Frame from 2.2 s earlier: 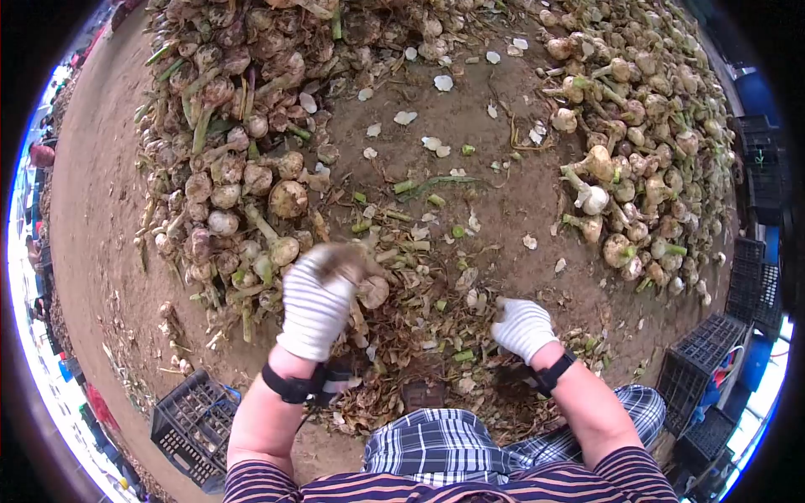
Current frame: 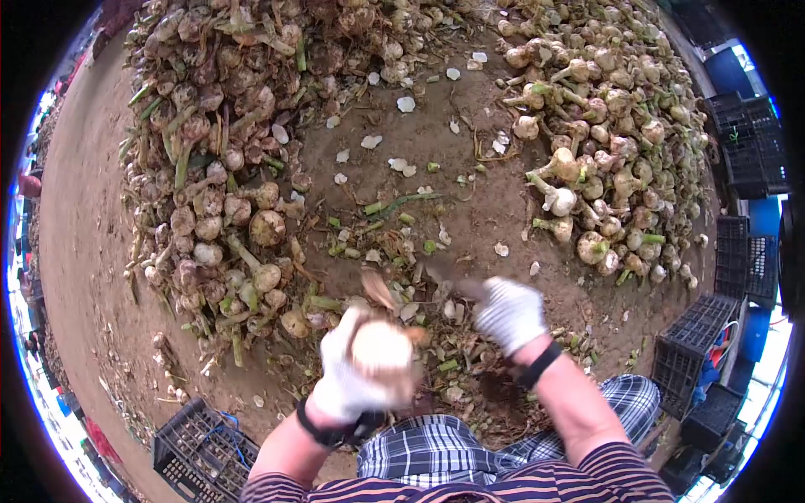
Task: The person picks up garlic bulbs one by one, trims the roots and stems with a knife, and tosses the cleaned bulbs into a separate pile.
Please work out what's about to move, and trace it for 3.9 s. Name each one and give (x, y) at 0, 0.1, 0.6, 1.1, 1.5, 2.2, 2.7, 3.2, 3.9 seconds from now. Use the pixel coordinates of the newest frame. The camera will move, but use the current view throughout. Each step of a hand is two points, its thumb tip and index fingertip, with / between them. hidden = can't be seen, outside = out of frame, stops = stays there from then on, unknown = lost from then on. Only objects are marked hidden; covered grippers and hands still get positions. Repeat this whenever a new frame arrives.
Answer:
knife: (453, 280) (495, 265) (436, 275) (482, 307) (466, 273) (389, 337) (449, 287) (429, 299) (466, 287)
garlic bulb with dry stem: (381, 350) (369, 337) (366, 308) (331, 280) (443, 298) (628, 317) stops
white garlic bulb with green stem: hidden hidden hidden hidden hidden (389, 307) (342, 273) (378, 313) hidden
left hand: (417, 357)/(401, 318) (403, 375)/(368, 305) (365, 307)/(365, 267) (345, 278)/(340, 266) (357, 337)/(349, 296) (369, 291)/(399, 302) (379, 303)/(352, 254) (394, 309)/(396, 299) (272, 265)/(258, 237)
right hand: (482, 312)/(487, 307) (513, 292)/(515, 287) (452, 322)/(455, 317) (489, 320)/(492, 314) (484, 309)/(485, 306) (435, 332)/(442, 324) (462, 319)/(465, 318) (470, 323)/(471, 314) (474, 308)/(478, 304)

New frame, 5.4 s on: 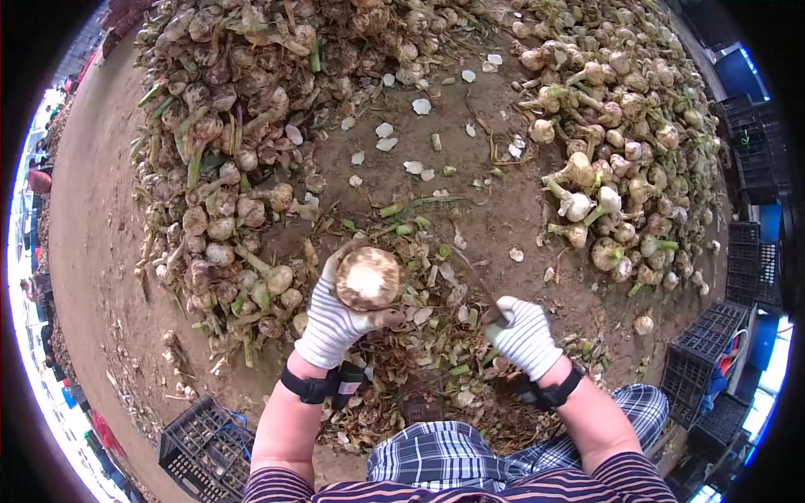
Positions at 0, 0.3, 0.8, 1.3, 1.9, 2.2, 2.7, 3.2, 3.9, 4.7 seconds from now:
knife: (478, 279) (450, 279) (450, 304) (481, 269) (396, 327) (416, 336) (502, 289) (442, 327) (483, 273) (464, 298)
large brown garlic bulb: (367, 278) (390, 314) (392, 314) hidden hidden hidden hidden hidden hidden hidden
garlic bulb with long pale stem: (279, 278) (279, 278) (279, 278) (319, 286) (381, 298) (407, 311) (355, 279) (347, 282) (509, 197) (630, 136)
small garlic bulb: (291, 299) (291, 299) (291, 299) (291, 299) (291, 299) (291, 299) (291, 299) (291, 299) (320, 269) (337, 252)
left hand: (400, 315)/(365, 251) (373, 308)/(396, 286) (409, 320)/(406, 307) (318, 274)/(309, 215) (403, 325)/(392, 281) (426, 331)/(414, 303) (382, 305)/(356, 252) (353, 276)/(368, 262) (310, 298)/(315, 271) (345, 263)/(332, 238)
right hand: (488, 321)/(490, 319) (467, 326)/(468, 325) (487, 324)/(488, 316) (492, 315)/(501, 311) (449, 339)/(457, 333) (453, 339)/(463, 332) (497, 309)/(501, 304) (456, 357)/(453, 358) (484, 321)/(486, 320) (470, 322)/(473, 318)

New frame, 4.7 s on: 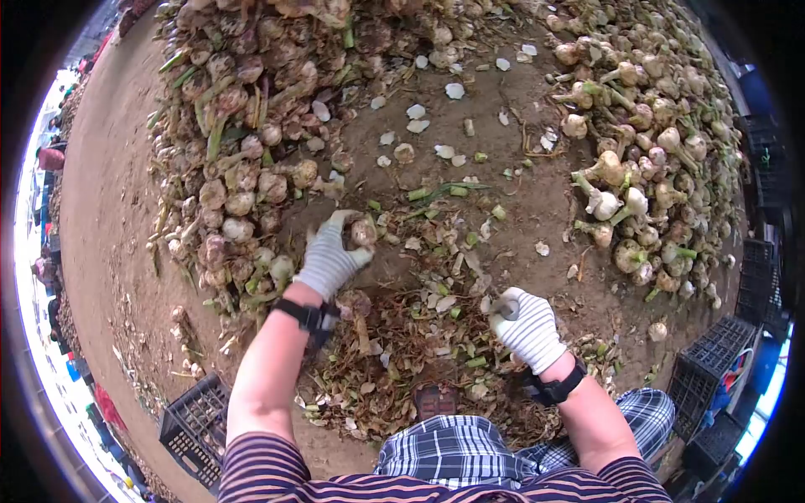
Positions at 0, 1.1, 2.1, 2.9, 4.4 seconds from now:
knife: (491, 289) (498, 294) (495, 288) (434, 328) hidden
small garlic bulb: (362, 233) (421, 304) (433, 248) hidden hidden
pinkish garlic bulb: (356, 304) hidden hidden (399, 295) (387, 327)
left hand: (370, 245)/(358, 218) (453, 322)/(440, 288) (421, 247)/(439, 212) (425, 334)/(399, 277) (407, 308)/(409, 281)
right hand: (495, 313)/(498, 310) (525, 322)/(529, 317) (508, 332)/(510, 326) (486, 337)/(493, 331) (524, 347)/(525, 339)

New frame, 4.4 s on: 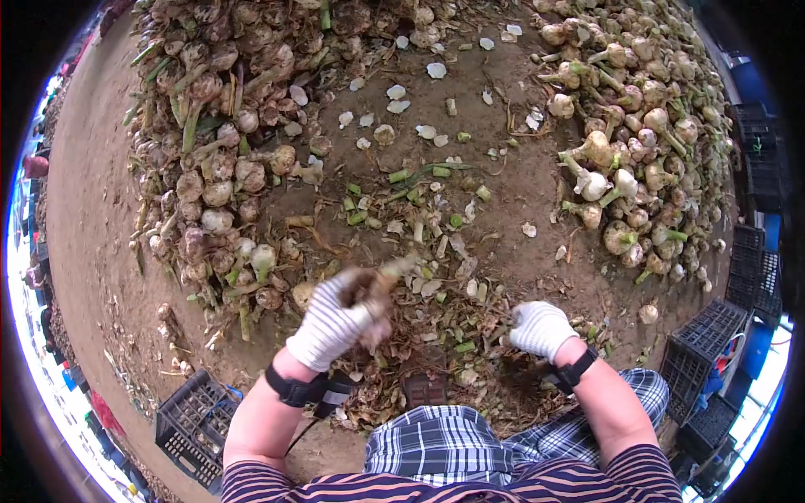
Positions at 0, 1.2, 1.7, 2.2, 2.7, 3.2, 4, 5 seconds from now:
knife: hidden (474, 268) (403, 312) (495, 276) (459, 223) (500, 244) (422, 300) (458, 264)
yellowish garlic bulb: (303, 296) (359, 234) (415, 276) (419, 297) (390, 265) (501, 253) (656, 235) (656, 235)
greenish garlic bulb: (263, 258) (263, 258) (263, 258) (263, 258) (263, 258) (263, 258) (374, 266) (387, 275)
left hand: (389, 295)/(391, 266) (374, 244)/(343, 216) (417, 276)/(429, 259) (444, 326)/(418, 256) (388, 257)/(401, 242) (381, 200)/(346, 158) (396, 287)/(378, 241) (373, 294)/(399, 262)
right hand: (513, 331)/(514, 323) (492, 303)/(493, 297) (462, 320)/(466, 313) (517, 300)/(523, 296) (452, 282)/(453, 286) (489, 305)/(487, 298) (475, 311)/(478, 302) (482, 316)/(484, 311)

